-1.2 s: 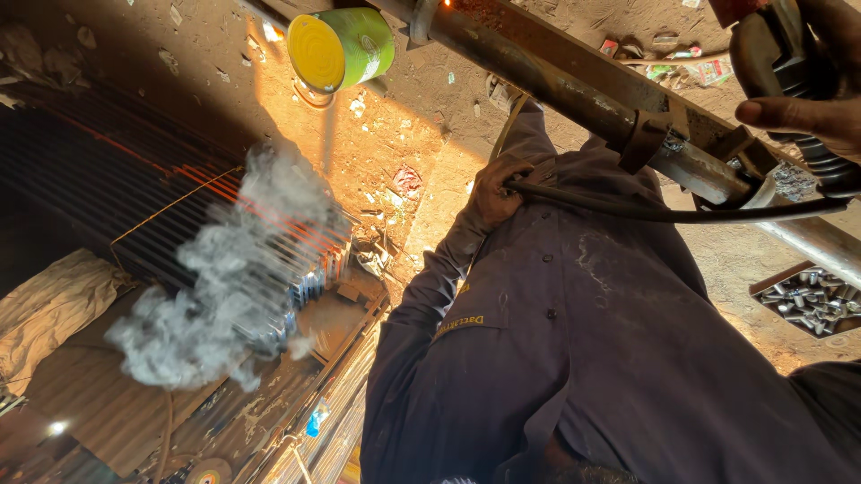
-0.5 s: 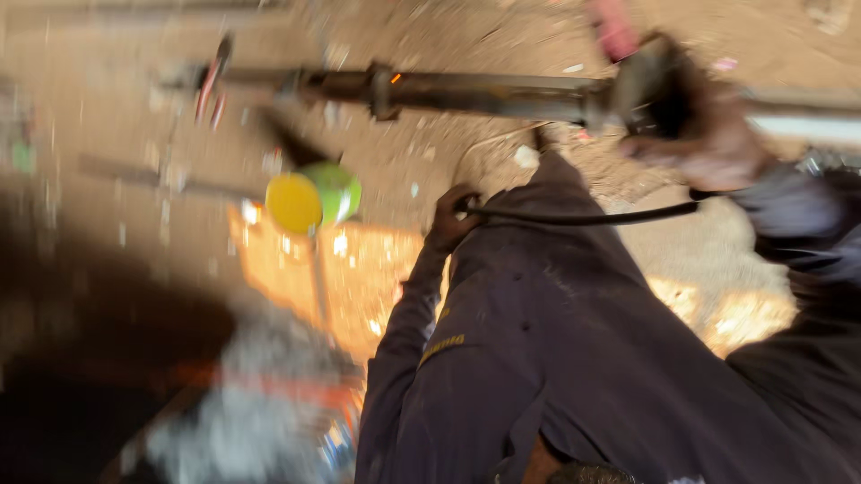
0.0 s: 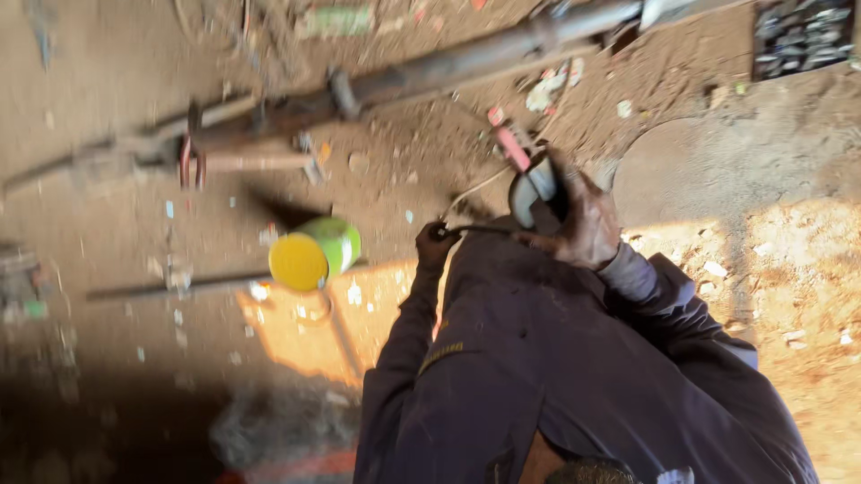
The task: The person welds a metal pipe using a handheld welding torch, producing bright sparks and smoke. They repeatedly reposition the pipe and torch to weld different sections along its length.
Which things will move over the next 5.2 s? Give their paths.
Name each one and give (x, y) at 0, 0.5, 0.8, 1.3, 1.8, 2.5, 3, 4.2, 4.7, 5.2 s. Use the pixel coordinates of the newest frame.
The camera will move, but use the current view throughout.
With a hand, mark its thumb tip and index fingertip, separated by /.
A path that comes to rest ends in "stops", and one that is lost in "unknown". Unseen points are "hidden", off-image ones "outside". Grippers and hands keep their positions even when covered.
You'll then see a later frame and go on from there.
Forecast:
welding electrode holder with red tip: (530, 181) (514, 199) (505, 199) (501, 196) (495, 195) (491, 197) (492, 198) (492, 196) (550, 165) (607, 147)
black welding cable: (478, 229) (489, 231) (486, 233) (484, 237) (484, 236) (482, 237) (483, 238) (481, 237) (506, 227) (515, 203)
left hand: (461, 232)/(447, 221) (477, 240)/(461, 229) (476, 242)/(461, 232) (475, 244)/(460, 235) (475, 245)/(459, 235) (475, 245)/(459, 235) (475, 247)/(459, 237) (473, 246)/(458, 236) (479, 239)/(465, 227) (498, 215)/(483, 210)
right hand: (520, 235)/(559, 143) (510, 251)/(533, 168) (505, 252)/(520, 169) (502, 249)/(519, 167) (497, 248)/(511, 165) (495, 248)/(508, 166) (497, 249)/(506, 169) (497, 247)/(507, 164) (540, 223)/(565, 139) (600, 193)/(612, 115)

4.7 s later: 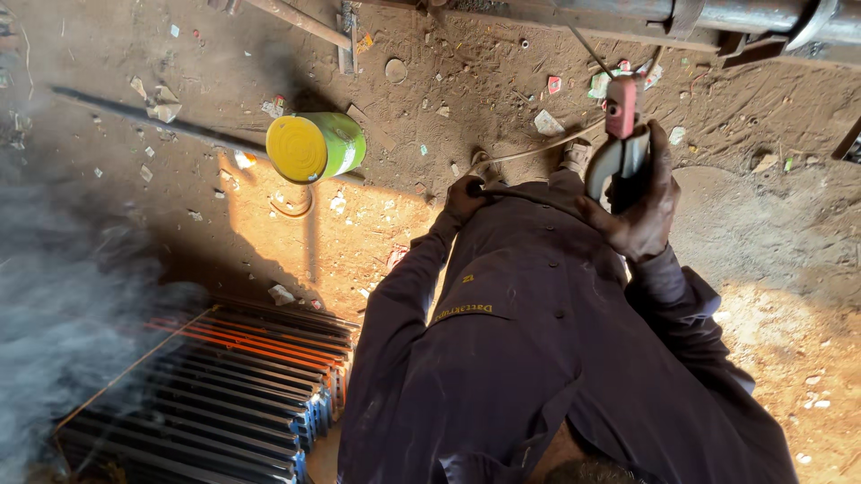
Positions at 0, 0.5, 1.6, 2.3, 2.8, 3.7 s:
welding electrode holder with red tip: (623, 145) (687, 152) (627, 129) (638, 177) (787, 282) (821, 338)
black welding cable: (525, 195) (543, 175) (506, 131) (598, 153) (714, 238) (771, 205)
left hand: (494, 196)/(485, 178) (522, 180)/(509, 169) outside (345, 3)/(359, 14) (694, 137)/(688, 133) (810, 120)/(854, 85)
right hand: (582, 200)/(653, 125) (657, 195)/(706, 122) (591, 164)/(644, 117) (580, 211)/(666, 179) (743, 299)/(800, 276) (806, 348)/(824, 328)

